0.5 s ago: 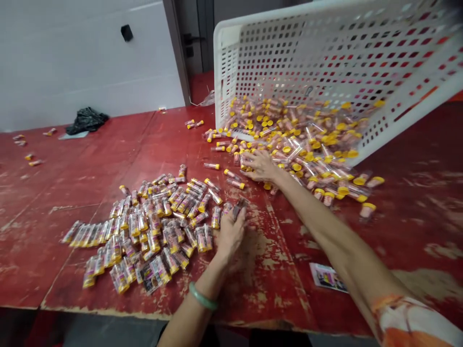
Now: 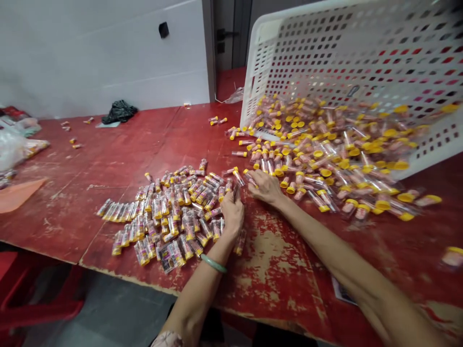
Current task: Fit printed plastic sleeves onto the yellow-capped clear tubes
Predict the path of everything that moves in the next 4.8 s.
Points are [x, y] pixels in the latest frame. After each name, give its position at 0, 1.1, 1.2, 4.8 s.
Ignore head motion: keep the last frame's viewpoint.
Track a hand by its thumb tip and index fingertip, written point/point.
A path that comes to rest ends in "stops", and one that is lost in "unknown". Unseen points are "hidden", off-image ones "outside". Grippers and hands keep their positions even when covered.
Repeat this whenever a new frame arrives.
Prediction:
stack of printed plastic sleeves: [231, 190] [208, 192] [201, 210] [127, 251]
left hand: [238, 192]/[245, 194] [219, 187]/[221, 191] [208, 197]/[214, 200] [141, 257]/[138, 247]
right hand: [250, 181]/[245, 170] [256, 272]/[244, 254] [263, 257]/[251, 243] [332, 173]/[348, 184]

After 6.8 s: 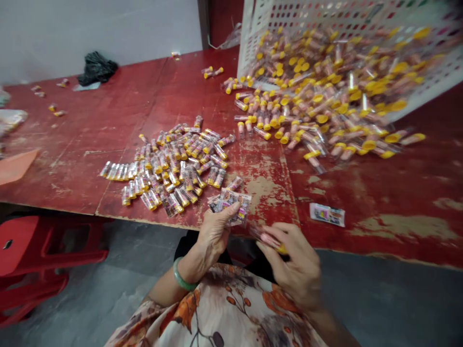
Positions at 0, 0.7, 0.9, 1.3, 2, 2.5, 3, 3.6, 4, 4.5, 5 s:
stack of printed plastic sleeves: [223, 203] [214, 208] [216, 202] [225, 206] [216, 214] [220, 211] [226, 215] [224, 218] [226, 215] [223, 212] [192, 181]
yellow-capped clear tube: [268, 239] [269, 217] [272, 243] [263, 238] [244, 233] [244, 225] [242, 214] [238, 213] [239, 208] [237, 207] hidden
printed plastic sleeve: [241, 208] [235, 211] [235, 208] [244, 215] [232, 212] [236, 203] [241, 210] [238, 210] [237, 204] [236, 204] hidden
left hand: [243, 203]/[239, 198] [234, 207]/[230, 201] [233, 200]/[231, 195] [244, 203]/[242, 202] [235, 216]/[232, 202] [244, 221]/[241, 213] [249, 220]/[245, 219] [248, 223]/[243, 219] [240, 212]/[242, 211] [240, 213]/[236, 211] [207, 185]/[207, 192]
right hand: [267, 242]/[267, 230] [258, 219]/[262, 208] [266, 243]/[262, 230] [259, 237]/[263, 228] unknown

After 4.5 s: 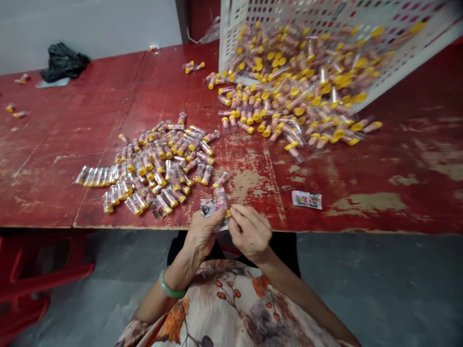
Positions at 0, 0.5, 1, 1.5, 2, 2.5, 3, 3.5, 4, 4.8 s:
stack of printed plastic sleeves: [210, 209] [177, 181] [186, 199] [210, 208] [210, 208] [213, 205] [212, 209] [214, 208] [212, 215] [221, 216]
yellow-capped clear tube: [295, 153] [294, 148] [280, 192] [240, 233] [269, 229] [269, 223] [256, 235] [247, 232] [229, 219] [237, 218]
printed plastic sleeve: hidden hidden hidden [229, 210] [244, 208] [232, 209] [232, 220] [234, 214] [225, 208] [237, 214]
left hand: [226, 208]/[223, 207] [192, 184]/[193, 191] [186, 187]/[187, 188] [230, 212]/[226, 207] [223, 209]/[226, 212] [230, 206]/[227, 200] [229, 204]/[226, 212] [230, 206]/[231, 213] [233, 216]/[231, 215] [240, 223]/[235, 222]
right hand: [233, 217]/[227, 210] [279, 161]/[277, 160] [281, 185]/[276, 174] [235, 210]/[236, 210] [249, 207]/[252, 210] [273, 221]/[267, 212] [258, 239]/[264, 231] [244, 236]/[253, 233] [248, 227]/[244, 218] [243, 242]/[240, 192]

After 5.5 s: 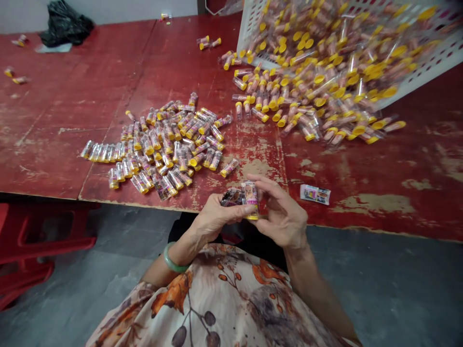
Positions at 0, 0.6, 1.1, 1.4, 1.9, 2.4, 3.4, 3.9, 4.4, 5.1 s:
stack of printed plastic sleeves: [232, 198] [229, 201] [226, 203] [198, 202] [120, 188] [105, 211] [193, 193] [196, 191] [198, 193] [200, 194]
yellow-capped clear tube: [250, 201] [245, 202] [242, 204] [209, 202] [110, 179] stops
yellow-capped clear tube: hidden hidden hidden hidden [274, 116] [259, 133] [234, 192] [244, 220] [243, 223] [236, 215]
printed plastic sleeve: [250, 199] [246, 199] [242, 201] [209, 199] [110, 177] stops
left hand: [254, 207]/[247, 209] [252, 210]/[244, 214] [250, 215]/[247, 210] [218, 206]/[218, 204] [134, 183]/[132, 188] [120, 201]/[121, 202] [203, 191]/[210, 191] [214, 188]/[210, 186] [219, 189]/[216, 190] [217, 189]/[219, 188]
right hand: [252, 217]/[257, 186] [248, 218]/[252, 190] [249, 220]/[247, 194] [231, 224]/[230, 192] [268, 121]/[268, 125] [264, 132]/[261, 130] [226, 198]/[233, 188] [244, 224]/[242, 215] [242, 226]/[242, 220] [238, 225]/[240, 218]

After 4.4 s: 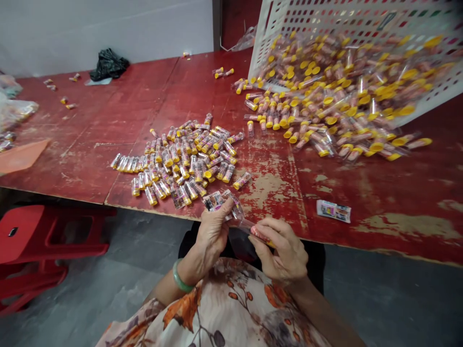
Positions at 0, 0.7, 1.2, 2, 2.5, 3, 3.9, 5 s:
stack of printed plastic sleeves: [214, 201] [216, 202] [214, 202] [220, 205] [225, 209] [224, 207] [176, 178] [234, 198]
yellow-capped clear tube: [258, 233] [250, 226] [256, 235] [248, 228] [246, 218] [244, 213] [152, 194] [152, 194]
printed plastic sleeve: [234, 208] [238, 212] [234, 210] [241, 209] [244, 209] [242, 208] [151, 192] [151, 192]
left hand: [234, 198]/[231, 199] [232, 198]/[234, 198] [228, 195]/[233, 195] [236, 202]/[234, 203] [248, 218]/[241, 214] [246, 215]/[241, 211] [190, 175]/[186, 176] [255, 207]/[248, 201]
right hand: [256, 236]/[257, 228] [253, 235]/[255, 226] [252, 241]/[245, 233] [243, 234]/[247, 224] [253, 228]/[251, 221] [254, 225]/[249, 218] [307, 162]/[304, 161] [257, 211]/[264, 208]

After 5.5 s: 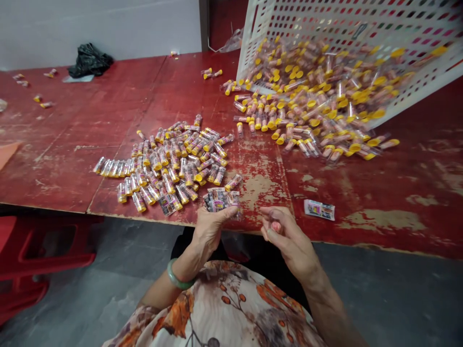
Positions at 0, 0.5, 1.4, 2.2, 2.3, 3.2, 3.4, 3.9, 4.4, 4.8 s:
stack of printed plastic sleeves: [218, 200] [223, 202] [220, 206] [220, 207] [219, 205] [192, 199] [217, 202] [232, 204] [228, 205] [225, 202]
yellow-capped clear tube: [276, 227] [251, 228] [244, 224] [238, 207] [236, 204] hidden hidden hidden hidden hidden
yellow-capped clear tube: hidden hidden hidden hidden hidden [301, 168] [260, 231] [257, 228] [280, 221] [278, 237]
printed plastic sleeve: [234, 203] [240, 213] [235, 203] [235, 201] [234, 199] hidden hidden hidden hidden hidden
left hand: [238, 207]/[231, 198] [244, 208]/[238, 202] [242, 215]/[237, 209] [243, 214]/[238, 211] [242, 212]/[237, 210] [193, 188]/[201, 190] [229, 203]/[227, 203] [246, 212]/[243, 206] [248, 211]/[240, 200] [247, 207]/[239, 198]
right hand: [266, 228]/[261, 210] [260, 238]/[257, 231] [256, 233]/[252, 224] [249, 223]/[244, 220] [245, 225]/[240, 221] [308, 164]/[305, 167] [264, 215]/[257, 214] [252, 215]/[253, 220] [282, 219]/[275, 212] [278, 244]/[275, 233]

